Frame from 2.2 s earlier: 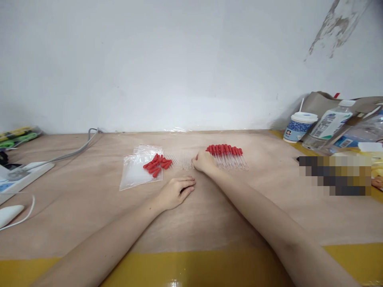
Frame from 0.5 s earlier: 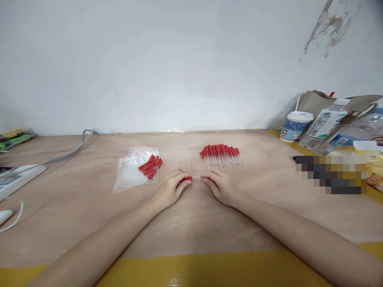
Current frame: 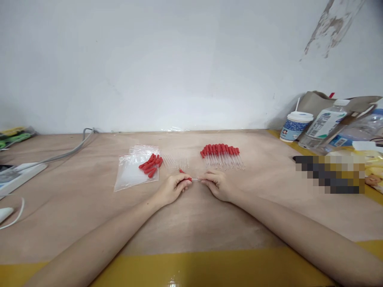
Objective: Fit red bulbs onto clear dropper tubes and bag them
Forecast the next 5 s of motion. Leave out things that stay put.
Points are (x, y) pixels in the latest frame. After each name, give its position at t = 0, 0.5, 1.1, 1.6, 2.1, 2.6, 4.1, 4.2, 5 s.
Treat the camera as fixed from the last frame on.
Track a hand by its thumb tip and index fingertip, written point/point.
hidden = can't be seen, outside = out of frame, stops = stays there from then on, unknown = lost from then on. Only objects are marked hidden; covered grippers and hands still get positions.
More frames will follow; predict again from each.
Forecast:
red rubber bulb: (189, 180) (187, 181) (187, 185) (190, 182) (229, 144) hidden hidden hidden hidden
clear dropper tube: (199, 180) (201, 180) (198, 183) (201, 180) (234, 156) hidden hidden hidden hidden
red rubber bulb: hidden hidden (179, 187) (178, 185) (176, 179) (177, 179) (180, 174) (179, 174) (187, 179)
clear dropper tube: hidden hidden hidden hidden hidden hidden (192, 158) (194, 163) (200, 180)
left hand: (190, 181)/(193, 184) (193, 185)/(193, 182) (193, 187)/(194, 187) (190, 186)/(191, 177) (182, 179)/(183, 178) (181, 178)/(183, 177) (179, 176)/(184, 174) (181, 176)/(185, 175) (189, 182)/(192, 181)
right hand: (204, 180)/(197, 182) (207, 180)/(202, 179) (202, 185)/(200, 187) (206, 178)/(203, 181) (233, 152)/(235, 157) (206, 155)/(208, 159) (198, 164)/(198, 162) (202, 167)/(200, 167) (209, 183)/(201, 181)

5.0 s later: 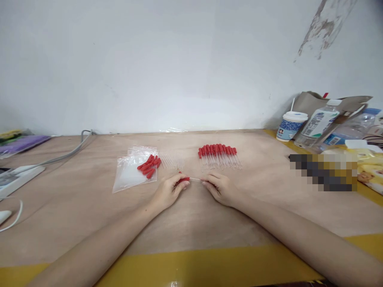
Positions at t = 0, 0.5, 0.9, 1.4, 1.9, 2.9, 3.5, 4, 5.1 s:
red rubber bulb: (185, 179) (189, 186) (186, 184) (186, 186) (187, 184) (229, 147) hidden hidden hidden
clear dropper tube: (197, 180) (199, 185) (199, 183) (198, 186) (198, 183) (231, 158) hidden hidden hidden
clear dropper tube: hidden hidden hidden hidden hidden hidden hidden (185, 160) (208, 169)
stack of clear zip bags: (135, 170) (135, 170) (135, 170) (135, 170) (135, 170) (135, 170) (135, 170) (137, 168) (145, 166)
left hand: (187, 182)/(190, 181) (190, 188)/(193, 190) (190, 187)/(191, 185) (191, 189)/(192, 187) (189, 186)/(191, 182) (184, 181)/(187, 174) (166, 165)/(166, 161) (163, 161)/(163, 158) (185, 179)/(183, 178)
right hand: (206, 183)/(199, 181) (205, 185)/(199, 186) (206, 184)/(202, 184) (202, 185)/(199, 186) (203, 183)/(201, 185) (229, 155)/(230, 155) (196, 166)/(194, 165) (187, 161)/(186, 159) (216, 172)/(210, 173)

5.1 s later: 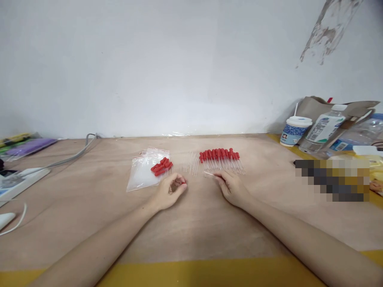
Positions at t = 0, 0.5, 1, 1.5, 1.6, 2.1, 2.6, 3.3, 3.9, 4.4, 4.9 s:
red rubber bulb: (183, 182) (187, 185) (189, 187) (188, 189) (187, 188) (189, 190) (186, 188) (187, 193) (213, 147) (212, 152) (212, 152)
clear dropper tube: (211, 175) (201, 183) (199, 188) (198, 189) (200, 187) (201, 190) (201, 186) (199, 192) (217, 161) hidden hidden
left hand: (187, 184)/(185, 183) (191, 190)/(190, 185) (190, 189)/(193, 188) (192, 191)/(194, 190) (192, 191)/(194, 188) (193, 193)/(195, 192) (192, 192)/(192, 187) (193, 195)/(194, 192) (181, 179)/(181, 176) (182, 181)/(178, 179) (177, 178)/(176, 171)
right hand: (218, 178)/(212, 178) (209, 186)/(205, 185) (206, 190)/(200, 189) (208, 190)/(200, 188) (207, 190)/(201, 188) (206, 190)/(204, 193) (207, 187)/(205, 188) (203, 190)/(206, 198) (217, 159)/(219, 165) (210, 159)/(216, 166) (198, 165)/(200, 166)

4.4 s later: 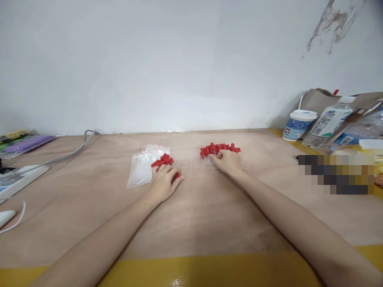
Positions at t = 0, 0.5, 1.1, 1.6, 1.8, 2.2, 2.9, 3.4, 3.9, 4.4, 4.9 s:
red rubber bulb: (177, 175) (176, 173) (180, 177) (188, 179) (190, 179) (190, 183) (191, 181) (194, 186) (191, 183) (191, 183) (221, 144)
clear dropper tube: hidden (197, 162) (202, 160) (200, 179) (200, 179) (200, 182) (201, 180) (201, 185) (202, 183) (203, 182) (224, 156)
left hand: (183, 176)/(179, 174) (178, 174)/(176, 167) (184, 178)/(184, 177) (189, 181)/(193, 176) (190, 181)/(195, 176) (192, 185)/(195, 183) (194, 184)/(197, 178) (196, 189)/(200, 183) (196, 186)/(196, 184) (195, 186)/(195, 181) (190, 185)/(195, 180)
right hand: (211, 155)/(217, 162) (199, 161)/(201, 162) (202, 161)/(203, 161) (209, 181)/(203, 178) (208, 182)/(203, 180) (208, 183)/(200, 181) (208, 181)/(203, 180) (205, 184)/(201, 185) (205, 183)/(203, 184) (204, 182)/(202, 182) (224, 150)/(227, 157)

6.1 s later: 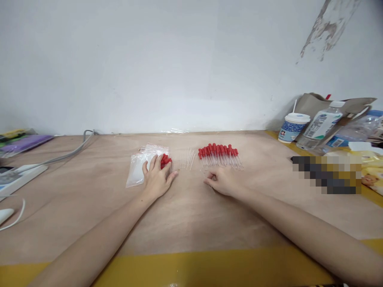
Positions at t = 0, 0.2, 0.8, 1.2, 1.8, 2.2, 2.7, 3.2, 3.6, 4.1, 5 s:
red rubber bulb: hidden (167, 162) (175, 162) (189, 185) (191, 181) (192, 183) (192, 182) (192, 186) (192, 186) (191, 184) (228, 149)
clear dropper tube: (207, 177) (213, 179) (206, 178) (205, 179) (202, 181) (201, 183) (201, 182) (202, 185) (201, 186) (200, 184) (230, 160)
left hand: (174, 171)/(172, 163) (168, 166)/(167, 159) (172, 167)/(175, 164) (193, 188)/(194, 180) (193, 184)/(196, 179) (194, 185)/(197, 184) (194, 184)/(197, 180) (195, 188)/(197, 185) (195, 189)/(197, 186) (194, 187)/(197, 182) (193, 189)/(197, 181)
right hand: (207, 179)/(210, 182) (215, 182)/(215, 183) (214, 178)/(213, 179) (212, 178)/(205, 176) (208, 181)/(203, 179) (207, 185)/(200, 183) (207, 182)/(201, 180) (208, 185)/(203, 185) (206, 186)/(203, 187) (204, 185)/(203, 187) (226, 153)/(232, 159)

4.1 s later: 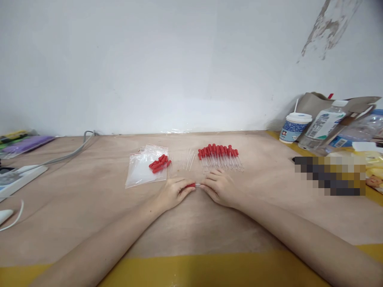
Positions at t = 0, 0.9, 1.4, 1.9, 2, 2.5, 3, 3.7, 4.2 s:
red rubber bulb: (191, 185) (228, 149) hidden hidden hidden hidden hidden hidden hidden
clear dropper tube: (200, 185) (231, 160) hidden hidden hidden hidden hidden hidden hidden
red rubber bulb: hidden hidden hidden hidden (165, 159) (165, 159) (169, 162) (188, 179) (189, 179)
clear dropper tube: hidden hidden (194, 162) (195, 168) (197, 171) (205, 179) (206, 179) (201, 178) (199, 178)
left hand: (194, 188)/(197, 183) (193, 191)/(197, 182) (192, 190)/(198, 182) (183, 178)/(184, 177) (173, 169)/(173, 168) (170, 164)/(170, 162) (169, 164)/(169, 164) (189, 181)/(194, 179) (191, 181)/(194, 179)
right hand: (203, 186)/(203, 188) (226, 154)/(232, 160) (197, 159)/(199, 163) (195, 168)/(197, 170) (197, 172)/(199, 174) (209, 180)/(207, 176) (209, 178)/(210, 179) (207, 180)/(199, 177) (204, 182)/(197, 178)

